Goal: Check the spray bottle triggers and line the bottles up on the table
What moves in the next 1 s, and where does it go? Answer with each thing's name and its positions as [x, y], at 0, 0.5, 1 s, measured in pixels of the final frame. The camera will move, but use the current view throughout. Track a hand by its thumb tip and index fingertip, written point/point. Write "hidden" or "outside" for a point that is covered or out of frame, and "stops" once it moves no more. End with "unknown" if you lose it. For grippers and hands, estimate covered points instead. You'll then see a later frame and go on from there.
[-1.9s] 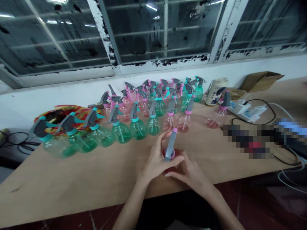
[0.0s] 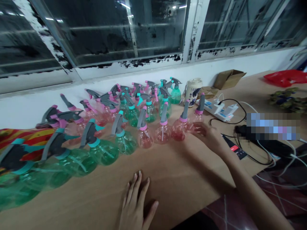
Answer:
right hand: [191, 131]/[192, 124] [193, 114]/[195, 112] unknown

